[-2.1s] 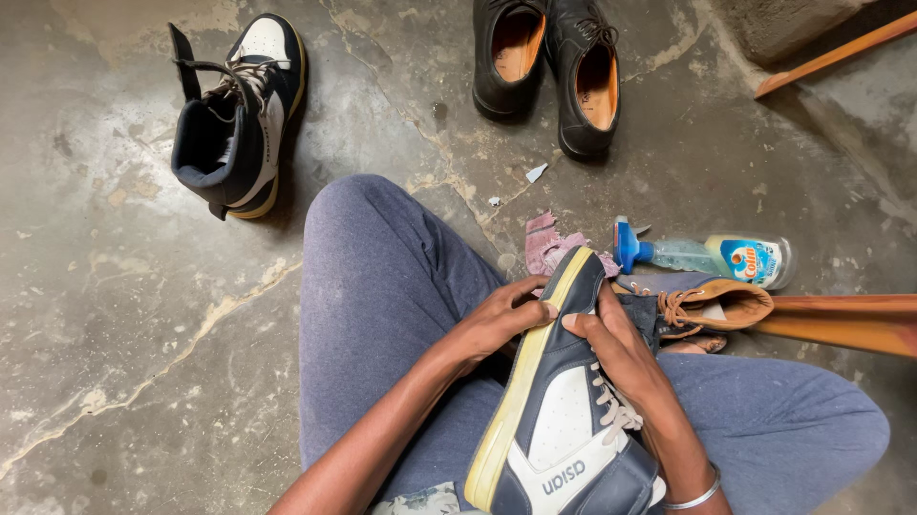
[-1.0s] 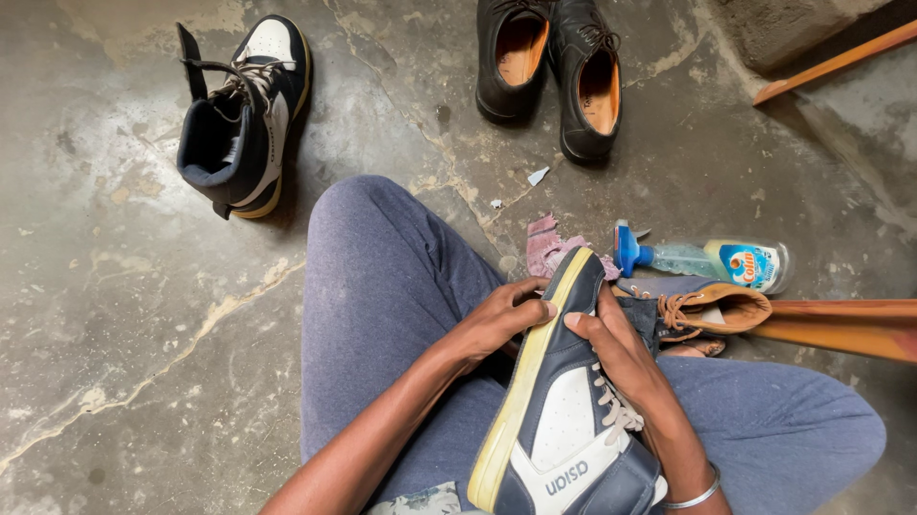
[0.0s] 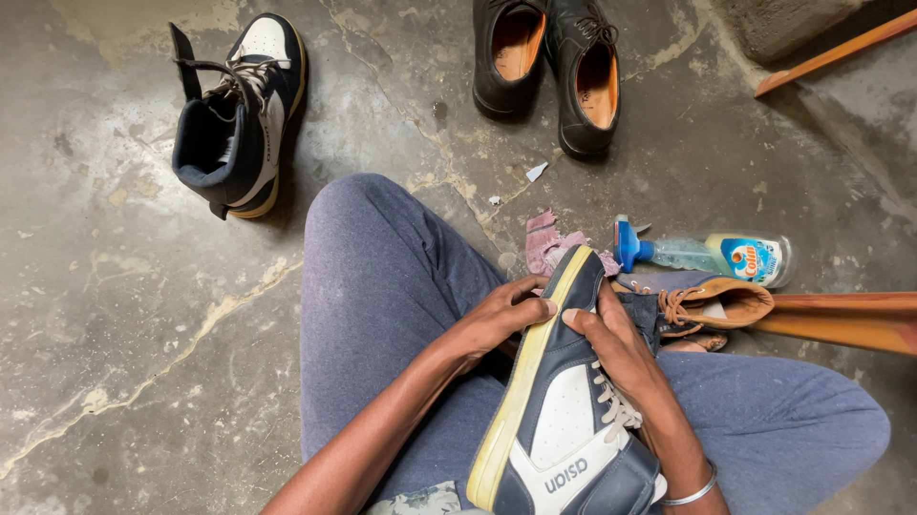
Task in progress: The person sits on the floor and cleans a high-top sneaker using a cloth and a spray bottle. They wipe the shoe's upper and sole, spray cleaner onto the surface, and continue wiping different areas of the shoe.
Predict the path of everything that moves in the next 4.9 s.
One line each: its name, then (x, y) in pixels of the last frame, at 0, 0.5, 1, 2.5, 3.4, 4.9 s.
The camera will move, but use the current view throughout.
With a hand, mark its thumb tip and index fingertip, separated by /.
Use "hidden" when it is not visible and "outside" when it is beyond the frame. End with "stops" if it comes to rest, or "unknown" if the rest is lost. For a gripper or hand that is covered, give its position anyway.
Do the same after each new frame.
left hand: (548, 309)/(557, 292) (547, 308)/(560, 287) (547, 310)/(558, 286) (547, 312)/(557, 288) (541, 306)/(548, 285) (540, 301)/(542, 271)

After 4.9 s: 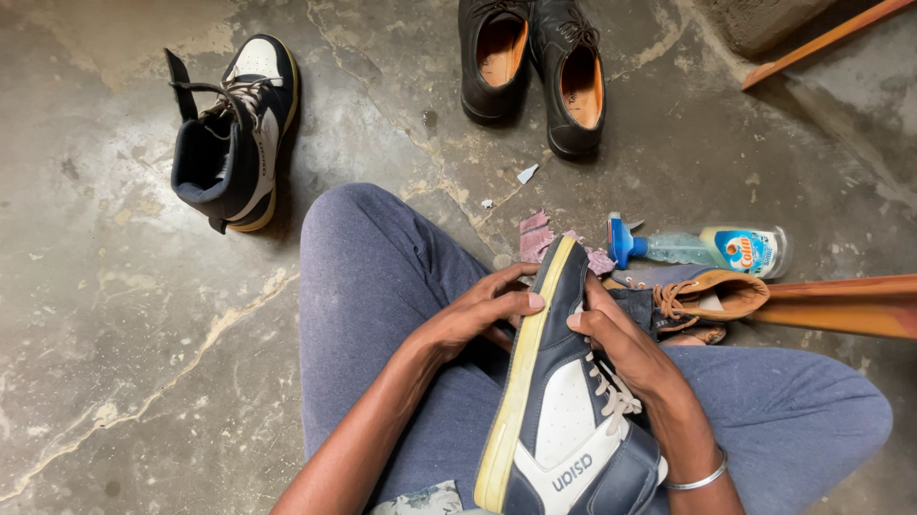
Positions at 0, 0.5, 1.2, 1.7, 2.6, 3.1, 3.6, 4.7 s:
navy and white high-top sneaker: (567, 399) (568, 401) (569, 401) (561, 396) (551, 394) (556, 394) (552, 394) (526, 425)
left hand: (534, 301)/(538, 272) (537, 303)/(543, 273) (539, 302)/(542, 273) (539, 300)/(538, 263) (532, 303)/(541, 283) (534, 302)/(537, 277) (535, 295)/(528, 273) (564, 354)/(568, 375)
right hand: (577, 319)/(565, 260) (576, 303)/(559, 258) (568, 299)/(554, 269) (555, 321)/(560, 264) (547, 318)/(561, 272) (550, 317)/(559, 270) (548, 318)/(557, 271) (600, 339)/(628, 285)

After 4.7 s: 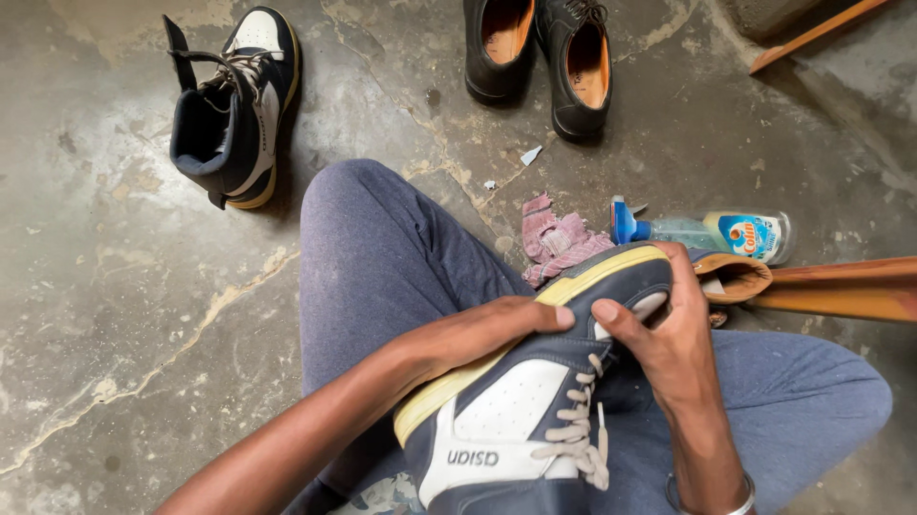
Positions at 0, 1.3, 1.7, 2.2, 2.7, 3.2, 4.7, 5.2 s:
navy and white high-top sneaker: (523, 389) (475, 412) stops
left hand: (562, 316)/(567, 344) (539, 350)/(507, 378) (540, 353)/(502, 383) (541, 349)/(507, 386) (539, 357)/(515, 376) (539, 355)/(518, 379) (539, 346)/(504, 372) (537, 348)/(512, 376)
right hand: (599, 303)/(629, 253) (558, 343)/(563, 325) (563, 350)/(566, 326) (563, 346)/(566, 322) (561, 351)/(566, 327) (563, 352)/(565, 327) (561, 345)/(563, 322) (561, 343)/(563, 322)

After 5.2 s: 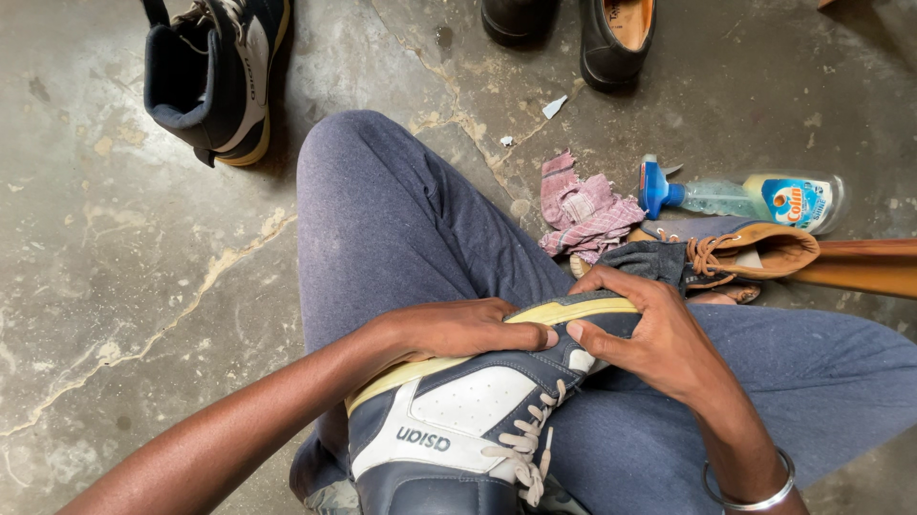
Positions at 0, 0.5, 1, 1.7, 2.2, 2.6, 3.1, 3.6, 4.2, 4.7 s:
navy and white high-top sneaker: (481, 403) (479, 400) (479, 397) (573, 331) (559, 330) stops
left hand: (548, 338)/(519, 361) (547, 332)/(522, 373) (546, 340)/(514, 365) (544, 250)/(538, 193) (532, 231)/(536, 201) (529, 227)/(540, 208) (528, 221)/(541, 209) (529, 218)/(545, 204) (536, 221)/(537, 196) (534, 220)/(542, 195)
right hand: (574, 332)/(577, 308) (570, 328)/(579, 306) (577, 317)/(581, 305) (570, 287)/(588, 200) (561, 252)/(576, 196) (556, 236)/(571, 186) (552, 228)/(560, 210) (556, 227)/(558, 179) (559, 218)/(561, 197) (553, 221)/(562, 197)

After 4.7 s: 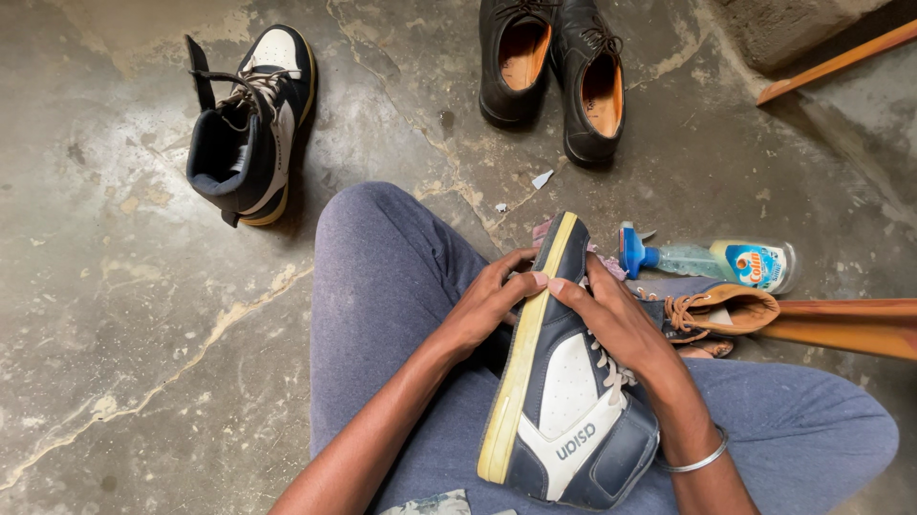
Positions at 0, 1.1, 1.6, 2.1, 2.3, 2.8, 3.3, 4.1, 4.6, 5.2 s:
left hand: (538, 278)/(541, 252) (532, 270)/(540, 269) (519, 258)/(539, 263) (527, 271)/(533, 263) (527, 272)/(532, 261) (528, 269)/(520, 255) (530, 271)/(536, 263) (530, 269)/(539, 267) (523, 267)/(537, 266) (530, 276)/(536, 268)
right hand: (556, 279)/(561, 255) (558, 276)/(543, 261) (560, 289)/(548, 264) (552, 286)/(545, 263) (548, 279)/(553, 257) (559, 277)/(558, 244) (554, 277)/(552, 253) (553, 273)/(550, 259) (557, 270)/(552, 253) (560, 269)/(554, 246)

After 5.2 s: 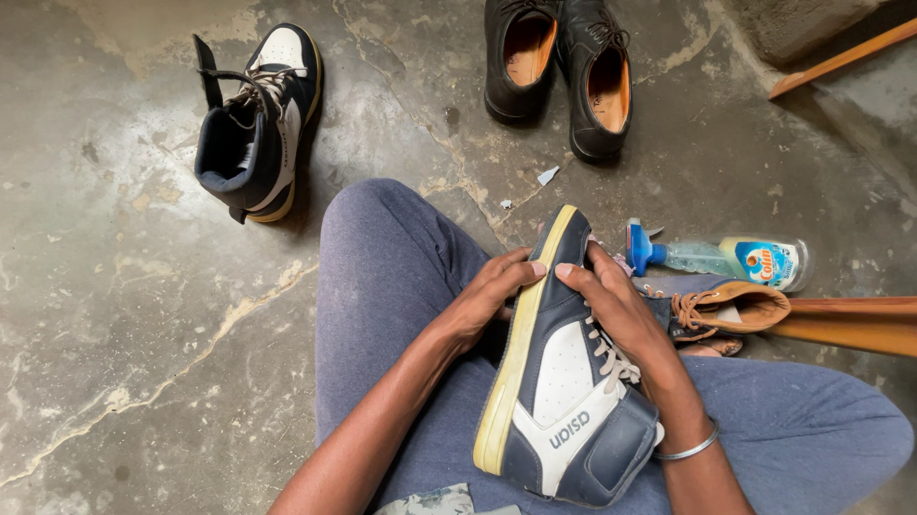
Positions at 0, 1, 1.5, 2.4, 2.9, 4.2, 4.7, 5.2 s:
navy and white high-top sneaker: (563, 370) (564, 370) (560, 372) (557, 368) (559, 370) (562, 346) (606, 307) (675, 217)
left hand: (534, 272)/(541, 263) (538, 269)/(545, 254) (539, 269)/(543, 257) (535, 268)/(526, 253) (532, 268)/(534, 258) (481, 231)/(532, 248) (590, 279)/(600, 284) (631, 247)/(622, 184)
right hand: (564, 264)/(559, 242) (556, 286)/(559, 238) (557, 285)/(564, 255) (558, 270)/(564, 247) (561, 268)/(558, 256) (646, 290)/(591, 268) (667, 323)/(671, 285) (727, 231)/(739, 186)

